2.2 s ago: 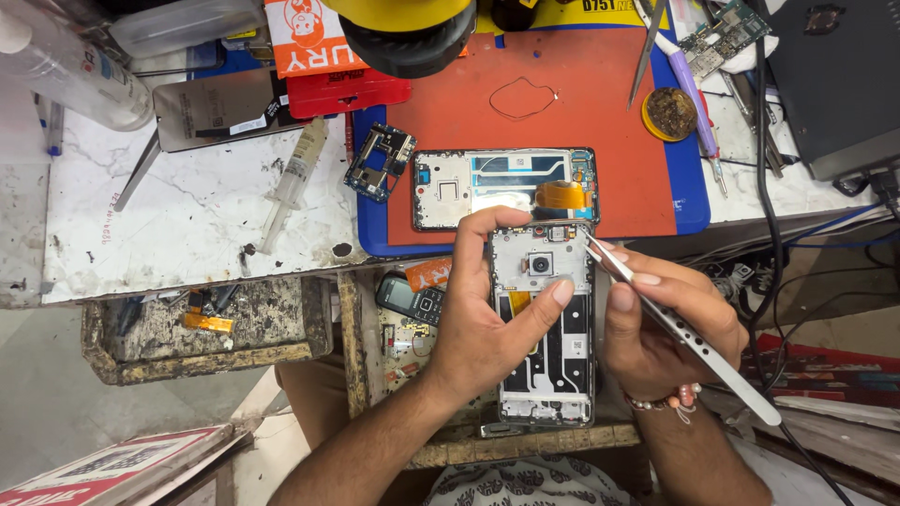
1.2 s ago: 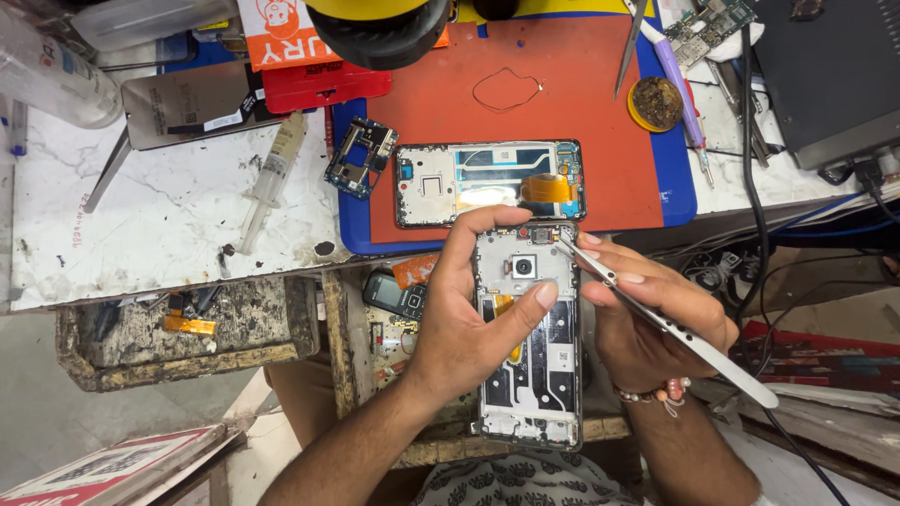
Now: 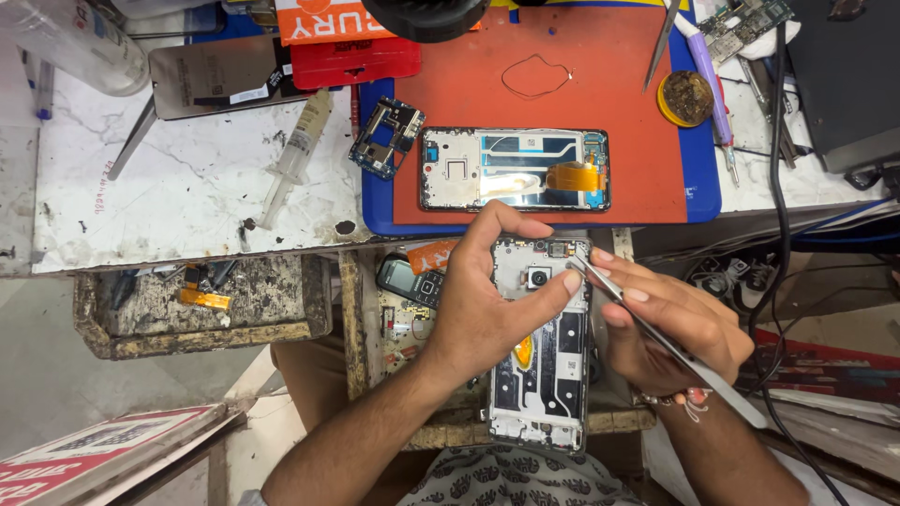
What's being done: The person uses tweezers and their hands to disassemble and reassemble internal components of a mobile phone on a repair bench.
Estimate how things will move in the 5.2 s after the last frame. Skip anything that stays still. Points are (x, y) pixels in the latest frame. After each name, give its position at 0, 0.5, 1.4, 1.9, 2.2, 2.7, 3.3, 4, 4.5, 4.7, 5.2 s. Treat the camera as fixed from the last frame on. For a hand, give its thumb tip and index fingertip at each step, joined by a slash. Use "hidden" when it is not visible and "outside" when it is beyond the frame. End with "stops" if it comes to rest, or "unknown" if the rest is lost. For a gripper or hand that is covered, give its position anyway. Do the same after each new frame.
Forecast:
opened smartphone chassis with camera module: (540, 346) (542, 345) (538, 351) (543, 353) (560, 353) (581, 344) (577, 344) (569, 316) (555, 370) (551, 377) (553, 370)
silver tweezers with perforated grip: (669, 342) (670, 353) (673, 348) (680, 341) (684, 319) (697, 299) (707, 301) (711, 323) (692, 335) (689, 339) (688, 345)
left hand: (573, 279)/(545, 241) (575, 288)/(543, 251) (573, 288)/(535, 258) (574, 291)/(541, 255) (565, 295)/(546, 253) (553, 305)/(555, 244) (546, 282)/(558, 252) (543, 268)/(565, 232) (527, 292)/(558, 274) (525, 293)/(558, 278) (556, 310)/(561, 279)
right hand: (604, 299)/(637, 286) (611, 302)/(648, 295) (598, 301)/(630, 292) (611, 299)/(641, 290) (621, 289)/(655, 283) (642, 280)/(668, 275) (654, 287)/(680, 271) (688, 315)/(681, 303) (634, 321)/(654, 301) stops

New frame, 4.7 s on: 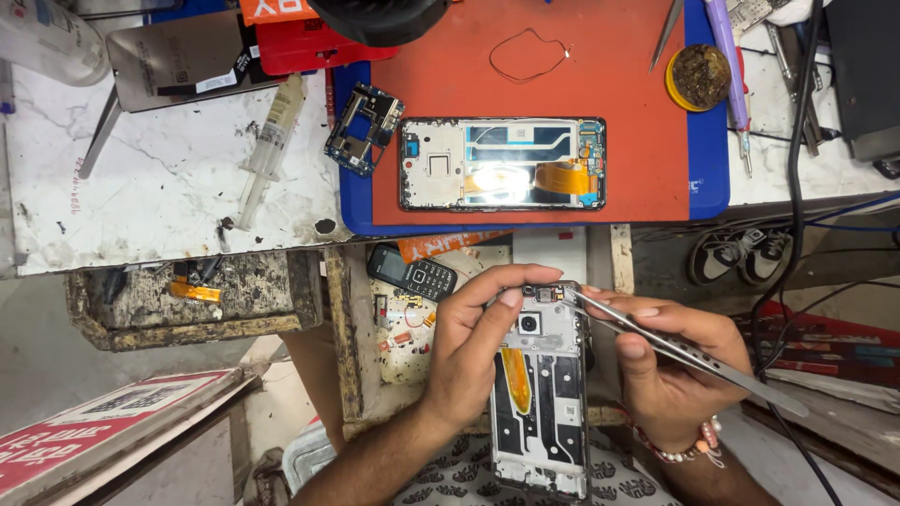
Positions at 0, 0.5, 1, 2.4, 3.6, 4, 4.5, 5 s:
opened smartphone chassis with camera module: (539, 385) (541, 378) (538, 380) (531, 384) (547, 304) (544, 306) (545, 313) (547, 319)
silver tweezers with perforated grip: (689, 353) (688, 359) (673, 374) (682, 369) (687, 284) (684, 286) (678, 294) (675, 299)
left hand: (515, 295)/(552, 278) (547, 315)/(555, 279) (562, 324)/(551, 282) (562, 325)/(548, 298) (577, 247)/(568, 218) (577, 250)/(567, 218) (577, 254)/(567, 222) (578, 258)/(568, 230)
right hand: (627, 336)/(651, 310) (626, 333)/(656, 314) (600, 334)/(630, 322) (603, 338)/(627, 324) (623, 261)/(654, 253) (613, 259)/(646, 249) (608, 262)/(648, 254) (611, 268)/(646, 258)

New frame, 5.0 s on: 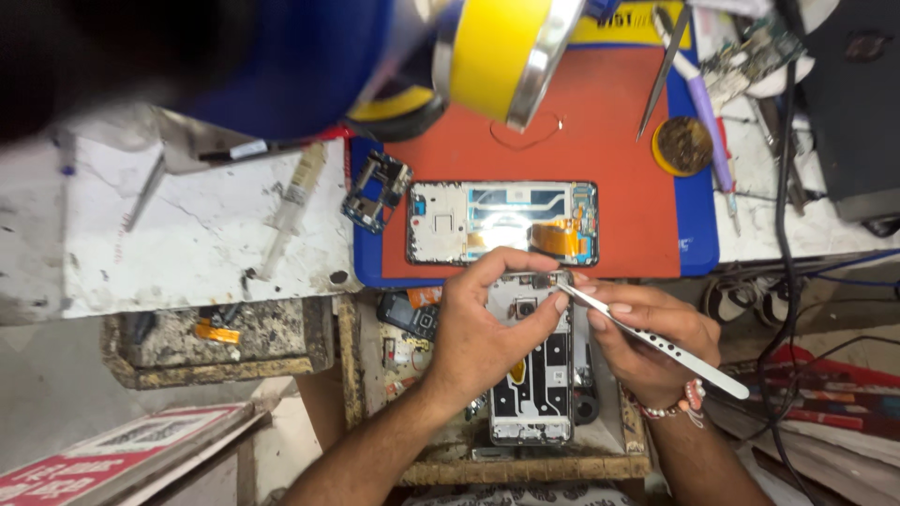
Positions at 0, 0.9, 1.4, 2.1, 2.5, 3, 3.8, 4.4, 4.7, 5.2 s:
opened smartphone chassis with camera module: (532, 357) (559, 382) (534, 337) (525, 327) (522, 327) (518, 327) stops
silver tweezers with perforated grip: (651, 340) (646, 380) (621, 321) (599, 357) (607, 344) (614, 328) (612, 332) (609, 335) (599, 345) (609, 329)
left hand: (560, 300)/(551, 274) (577, 330)/(566, 307) (548, 296)/(535, 257) (545, 309)/(534, 271) (542, 306)/(527, 273) (543, 304)/(526, 272) stops
right hand: (592, 309)/(623, 302) (625, 387)/(598, 341) (580, 332)/(555, 275) (557, 350)/(550, 291) (565, 349)/(546, 290) (573, 338)/(545, 286) (566, 343)/(544, 287) (563, 345)/(543, 286) (551, 346)/(544, 286) (566, 341)/(540, 284)

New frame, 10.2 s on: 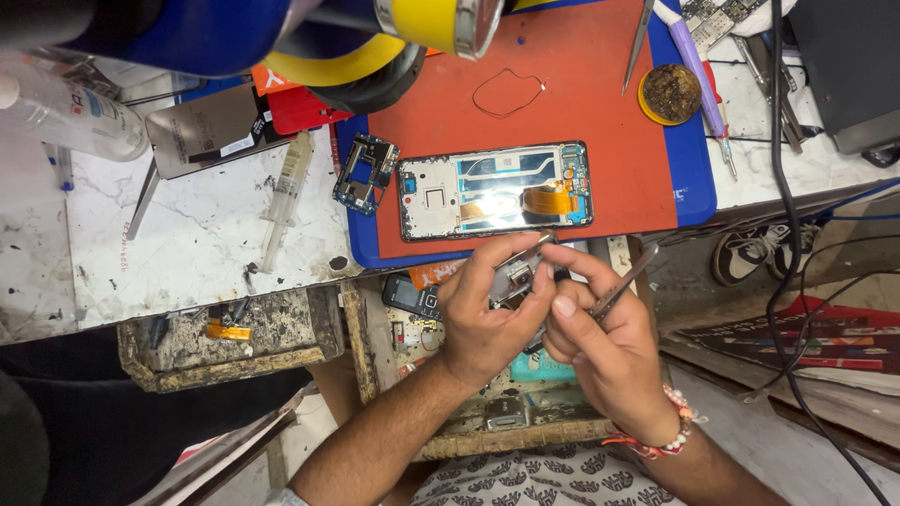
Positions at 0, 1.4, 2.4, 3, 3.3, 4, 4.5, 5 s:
opened smartphone chassis with camera module: (520, 292) (537, 301) (544, 300) (543, 296) (542, 296) (544, 298) (544, 299) (539, 306)
silver tweezers with perforated grip: (616, 291) (642, 284) (635, 295) (628, 274) (627, 273) (629, 262) (631, 269) (661, 335)
left hand: (545, 268)/(528, 237) (562, 281)/(549, 245) (547, 259)/(524, 223) (546, 262)/(526, 228) (548, 262)/(528, 227) (549, 263)/(529, 229) (549, 260)/(528, 223) (539, 266)/(520, 229)
right hand: (566, 307)/(549, 254) (560, 273)/(564, 262) (587, 284)/(601, 274) (582, 267)/(591, 252) (585, 268)/(590, 253) (590, 262)/(591, 249) (592, 267)/(599, 254) (612, 294)/(603, 267)

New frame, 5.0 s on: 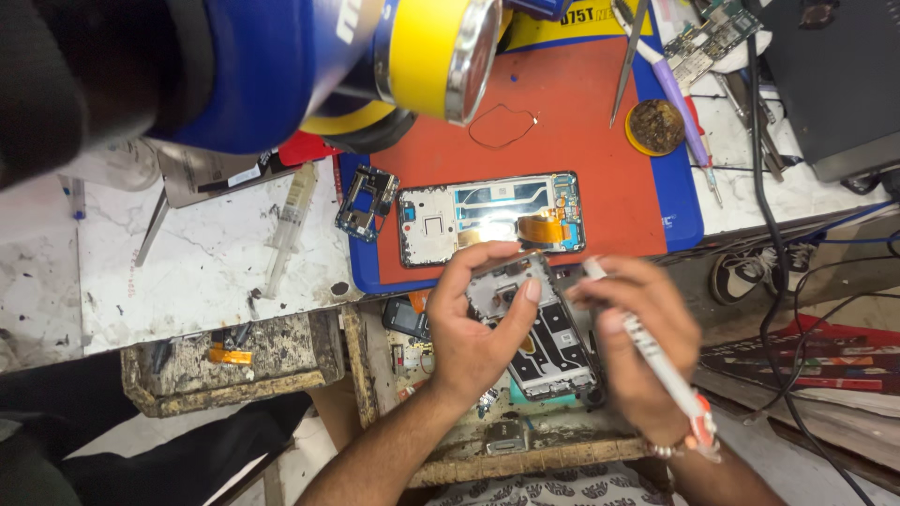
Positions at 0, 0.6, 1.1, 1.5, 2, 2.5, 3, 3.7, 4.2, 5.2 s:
opened smartphone chassis with camera module: (532, 325) (578, 341) (574, 336) (584, 341) (561, 323) (554, 318) (554, 316) (510, 296) (509, 298) (524, 293)
silver tweezers with perforated grip: (648, 351) (679, 329) (705, 317) (732, 318) (676, 358) (659, 348) (658, 344) (594, 337) (584, 330) (541, 367)
left hand: (531, 285)/(511, 250) (503, 359)/(533, 221) (513, 363)/(543, 243) (522, 372)/(541, 250) (531, 377)/(538, 237) (527, 384)/(532, 244) (536, 379)/(537, 235) (496, 288)/(505, 214) (482, 278)/(492, 213) (477, 279)/(484, 217)
right hand: (600, 312)/(592, 286) (610, 314)/(595, 303) (657, 290)/(669, 255) (673, 298)/(682, 263) (591, 329)/(611, 302) (563, 315)/(567, 289) (560, 311)/(564, 285) (518, 300)/(524, 278) (517, 298)/(519, 278) (495, 326)/(495, 301)

